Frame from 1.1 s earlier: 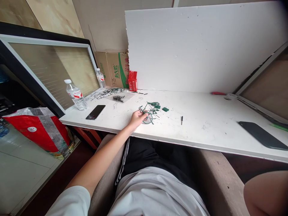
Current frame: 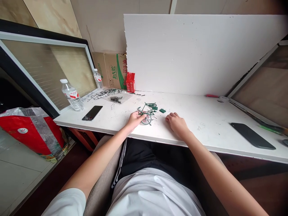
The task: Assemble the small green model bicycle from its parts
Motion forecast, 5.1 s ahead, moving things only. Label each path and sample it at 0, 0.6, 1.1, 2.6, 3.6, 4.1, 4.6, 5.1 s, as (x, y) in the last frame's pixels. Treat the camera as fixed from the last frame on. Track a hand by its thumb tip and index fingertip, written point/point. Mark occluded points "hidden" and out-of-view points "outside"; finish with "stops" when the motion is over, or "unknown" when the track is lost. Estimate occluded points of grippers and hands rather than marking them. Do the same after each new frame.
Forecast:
left hand: (148, 114)/(146, 113) (152, 117)/(150, 115) (152, 118)/(150, 115) (152, 123)/(150, 115) (152, 121)/(148, 114) stops
right hand: (168, 119)/(168, 122) (163, 118)/(162, 118) (153, 122)/(153, 124) (153, 122)/(153, 124) (154, 120)/(153, 121) (159, 136)/(158, 138) (161, 134)/(163, 140) (155, 127)/(154, 128)

